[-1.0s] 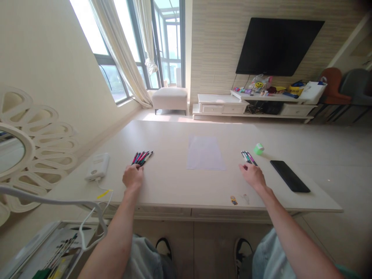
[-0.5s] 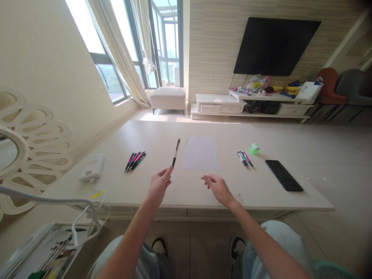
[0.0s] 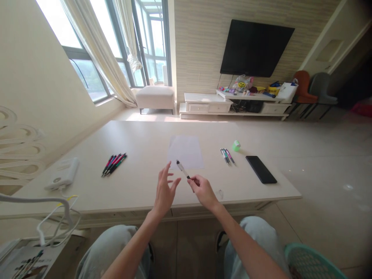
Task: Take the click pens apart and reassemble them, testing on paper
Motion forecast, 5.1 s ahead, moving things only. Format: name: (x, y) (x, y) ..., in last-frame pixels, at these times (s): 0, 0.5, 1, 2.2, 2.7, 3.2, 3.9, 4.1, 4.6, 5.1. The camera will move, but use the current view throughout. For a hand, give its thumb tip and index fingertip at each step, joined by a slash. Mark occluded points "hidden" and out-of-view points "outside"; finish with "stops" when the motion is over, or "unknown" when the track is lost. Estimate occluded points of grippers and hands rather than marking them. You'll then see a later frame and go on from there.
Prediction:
white click pen barrel: (181, 168) (182, 182) (183, 184) (180, 180) (182, 180) (182, 180) (188, 181) (185, 179) (179, 181) (183, 186)
black pen grip with silver tip: (189, 178) (190, 179) (192, 180) (188, 179) (189, 176) (191, 174) (203, 164) (210, 161) (206, 174) (206, 173)
thin pen ink refill: hidden hidden hidden hidden hidden hidden (195, 172) (190, 170) (182, 165) (185, 168)
left hand: (180, 178)/(175, 166) (182, 186)/(183, 183) (185, 183)/(187, 187) (179, 182)/(183, 180) (182, 182)/(185, 180) (184, 180)/(186, 182) (190, 179)/(192, 179) (187, 177)/(189, 177) (182, 174)/(183, 173) (185, 177)/(187, 178)
right hand: (188, 180)/(188, 183) (191, 172)/(194, 185) (192, 174)/(196, 187) (190, 176)/(191, 177) (192, 175)/(194, 170) (194, 173)/(197, 164) (207, 160)/(208, 157) (215, 160)/(216, 160) (207, 180)/(207, 180) (203, 176)/(202, 178)

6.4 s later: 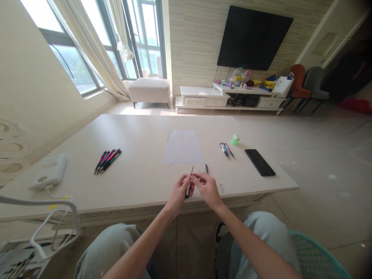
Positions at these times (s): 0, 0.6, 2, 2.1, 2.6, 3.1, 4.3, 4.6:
white click pen barrel: (188, 190) (176, 184) (191, 173) (190, 174) (190, 174) (190, 174) (185, 173) (185, 176)
thin pen ink refill: (192, 170) (191, 175) (199, 172) (199, 172) (199, 172) (199, 172) hidden hidden
left hand: (191, 176)/(194, 181) (178, 171)/(179, 172) (192, 168)/(188, 164) (189, 170)/(187, 169) (184, 254)/(185, 260) (191, 224)/(192, 232) (187, 172)/(185, 175) (187, 175)/(185, 178)
right hand: (194, 175)/(191, 175) (193, 177)/(192, 178) (210, 182)/(212, 184) (211, 182)/(212, 185) (195, 248)/(198, 249) (200, 226)/(198, 228) (197, 167)/(200, 167) (197, 167)/(199, 167)

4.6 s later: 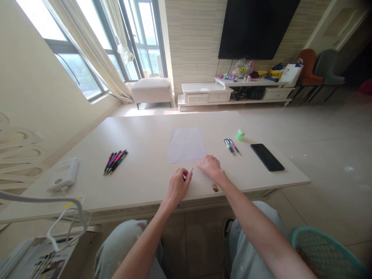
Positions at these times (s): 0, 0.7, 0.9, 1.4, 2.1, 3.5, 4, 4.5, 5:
black pen grip with silver tip: (211, 165) (211, 165) (211, 165) (211, 165) hidden (207, 164) (196, 182) stops
thin pen ink refill: hidden (201, 165) (199, 166) (208, 157) (198, 168) (197, 163) (199, 164) (202, 166) (202, 166)
right hand: (201, 165)/(203, 164) (201, 167)/(203, 167) (202, 165)/(201, 166) (210, 152)/(208, 152) (199, 161)/(200, 162) (205, 166)/(205, 167) (210, 157)/(207, 157) (209, 160)/(206, 156) (211, 160)/(207, 156)

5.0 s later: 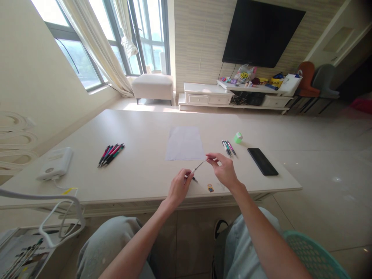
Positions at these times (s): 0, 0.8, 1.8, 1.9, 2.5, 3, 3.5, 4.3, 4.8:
white click pen barrel: (191, 174) (191, 175) (190, 173) (189, 172) (180, 168) (188, 172) (190, 174) (183, 159) (182, 156)
black pen grip with silver tip: (194, 179) (194, 179) (194, 179) (194, 179) (194, 161) (208, 155) (207, 162) (190, 151) (188, 148)
thin pen ink refill: (200, 165) (201, 168) (198, 170) (197, 167) (180, 155) (195, 163) (198, 166) hidden hidden
left hand: (192, 175)/(193, 175) (193, 176)/(194, 175) (192, 175)/(193, 174) (190, 174)/(191, 173) (181, 167)/(182, 167) (190, 173)/(189, 173) (191, 176)/(192, 176) (186, 160)/(187, 158) (185, 158)/(185, 157)
right hand: (209, 160)/(206, 156) (211, 165)/(204, 158) (202, 169)/(199, 161) (201, 169)/(200, 161) (194, 164)/(195, 164) (215, 153)/(212, 152) (210, 159)/(209, 159) (194, 145)/(190, 145) (195, 143)/(194, 144)

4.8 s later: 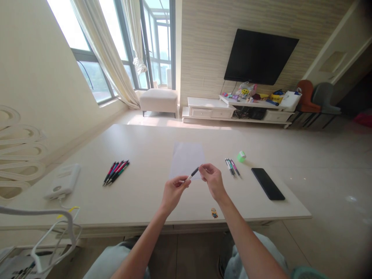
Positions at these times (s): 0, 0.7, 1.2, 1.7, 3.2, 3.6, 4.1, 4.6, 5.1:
white click pen barrel: (188, 179) (190, 179) (193, 181) (189, 183) (187, 172) (229, 160) (232, 161) (223, 156) (223, 167)
black pen grip with silver tip: (195, 172) (196, 171) (199, 173) (193, 173) (198, 165) (217, 164) (219, 166) (213, 158) (212, 171)
left hand: (191, 181)/(191, 179) (193, 181)/(193, 180) (196, 184)/(196, 184) (191, 186)/(192, 186) (192, 174)/(195, 172) (213, 218)/(221, 220) (219, 219)/(226, 216) (217, 205)/(213, 186) (217, 203)/(212, 184)
right hand: (201, 167)/(200, 167) (200, 167)/(198, 167) (203, 170)/(201, 168) (197, 169)/(194, 169) (197, 166)/(196, 165) (240, 152)/(236, 159) (241, 153)/(237, 159) (223, 150)/(215, 153) (212, 167)/(209, 171)

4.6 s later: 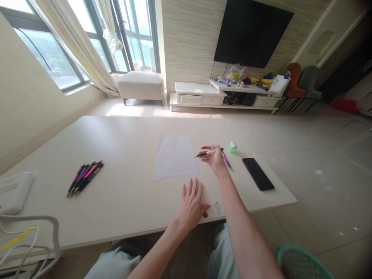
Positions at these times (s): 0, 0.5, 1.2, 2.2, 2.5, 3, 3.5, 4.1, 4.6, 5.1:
white click pen barrel: (213, 151) (212, 163) (208, 167) (208, 166) (210, 163) (199, 159) (196, 154) (214, 158) stops
black pen grip with silver tip: (201, 155) (200, 168) (197, 172) (197, 172) (200, 168) (199, 177) (199, 163) (218, 163) (217, 165) (216, 167)
green click pen: hidden hidden hidden hidden hidden hidden hidden hidden (83, 181) (147, 164)
right hand: (212, 144)/(204, 149) (200, 163)/(198, 167) (199, 168)/(196, 173) (199, 169)/(197, 173) (200, 163)/(199, 161) (194, 163)/(198, 150) (198, 167)/(197, 165) (217, 164)/(218, 163) (210, 163)/(210, 165) (181, 173)/(178, 180)

